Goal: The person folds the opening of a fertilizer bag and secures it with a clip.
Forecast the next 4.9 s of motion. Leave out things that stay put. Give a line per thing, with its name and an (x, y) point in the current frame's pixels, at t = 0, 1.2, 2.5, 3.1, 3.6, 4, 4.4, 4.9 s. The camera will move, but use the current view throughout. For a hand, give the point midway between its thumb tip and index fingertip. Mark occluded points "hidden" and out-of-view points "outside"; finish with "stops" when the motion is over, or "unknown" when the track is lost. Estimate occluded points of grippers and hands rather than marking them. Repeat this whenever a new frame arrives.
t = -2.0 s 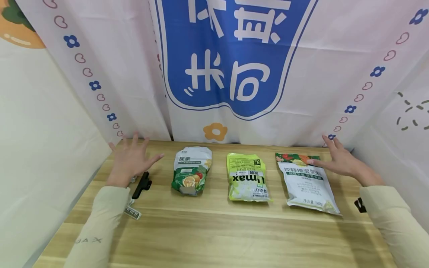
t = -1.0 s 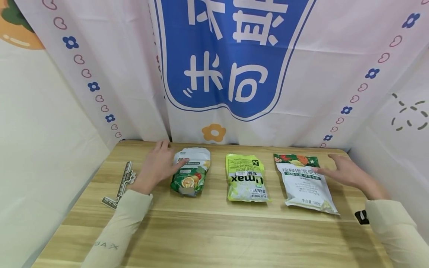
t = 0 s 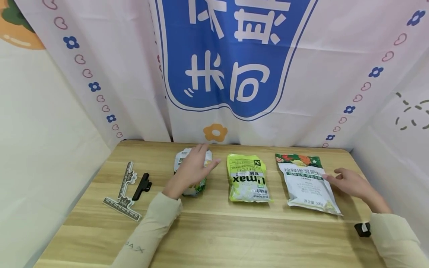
left hand: (209, 151) (244, 154) (277, 164) (283, 176) (285, 175) (287, 177) (290, 182) (284, 179)
right hand: (324, 173) (320, 182) (316, 184) (315, 185) (314, 187) (314, 188) (314, 188) (314, 185)

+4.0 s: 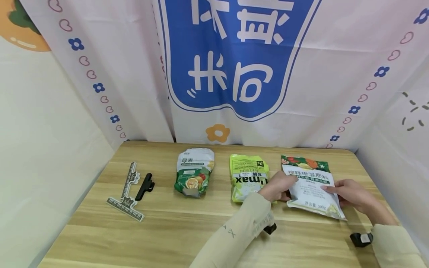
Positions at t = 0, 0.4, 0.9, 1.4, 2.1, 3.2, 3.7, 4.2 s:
white fertilizer bag with green floral top: (311, 186) (311, 187) (309, 186) (310, 183) (302, 181) (279, 184) (267, 187) (259, 192)
left hand: (291, 178) (293, 183) (287, 180) (288, 177) (277, 174) (254, 179) (242, 184) (232, 199)
right hand: (318, 189) (318, 189) (317, 186) (318, 182) (308, 178) (286, 182) (275, 188) (266, 202)

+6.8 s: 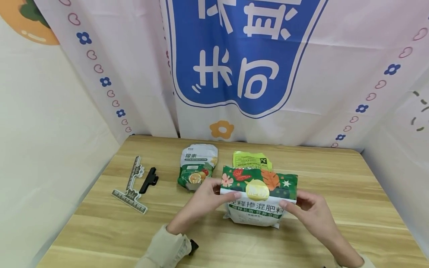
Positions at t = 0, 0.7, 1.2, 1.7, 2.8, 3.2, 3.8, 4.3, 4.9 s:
white fertilizer bag with green floral top: (257, 199) (257, 199) (257, 199) (256, 200) (256, 203) (255, 204) (255, 209) stops
right hand: (273, 197) (273, 199) (272, 198) (270, 198) (270, 195) (270, 198) (268, 204) (268, 203) (270, 208)

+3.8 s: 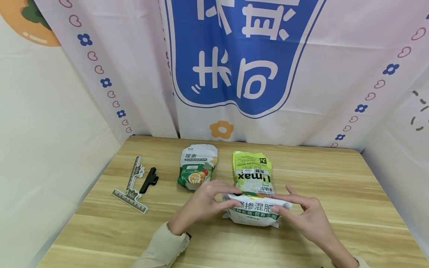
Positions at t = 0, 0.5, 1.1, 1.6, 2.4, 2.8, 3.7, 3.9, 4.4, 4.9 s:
left hand: (235, 199) (232, 198) (232, 200) (230, 202) (227, 199) (210, 185) (174, 164) (165, 162) (154, 170) (152, 176)
right hand: (267, 203) (267, 203) (269, 207) stops

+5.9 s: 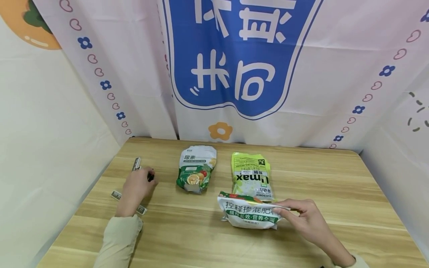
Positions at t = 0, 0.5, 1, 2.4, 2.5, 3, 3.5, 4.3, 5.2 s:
black clip: (150, 176) (150, 169) (161, 162) (207, 168) (211, 167) (223, 170) (238, 177) (257, 192) (262, 204)
left hand: (151, 177) (144, 167) (157, 160) (203, 167) (205, 167) (217, 171) (233, 179) (248, 193) (253, 206)

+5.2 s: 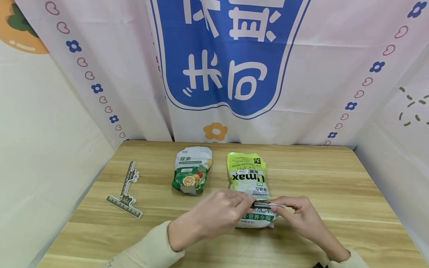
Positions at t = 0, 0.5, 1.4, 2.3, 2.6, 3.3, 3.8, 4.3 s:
black clip: (255, 204) (255, 200) (254, 202) (253, 201) (249, 200) (246, 200) (247, 197) (247, 197)
left hand: (248, 206) (244, 206) (243, 206) (244, 207) (245, 206) (239, 204) (228, 206) (229, 206)
right hand: (264, 207) (263, 207) (263, 205) (262, 204) (263, 204) (263, 203) (258, 203) (254, 209)

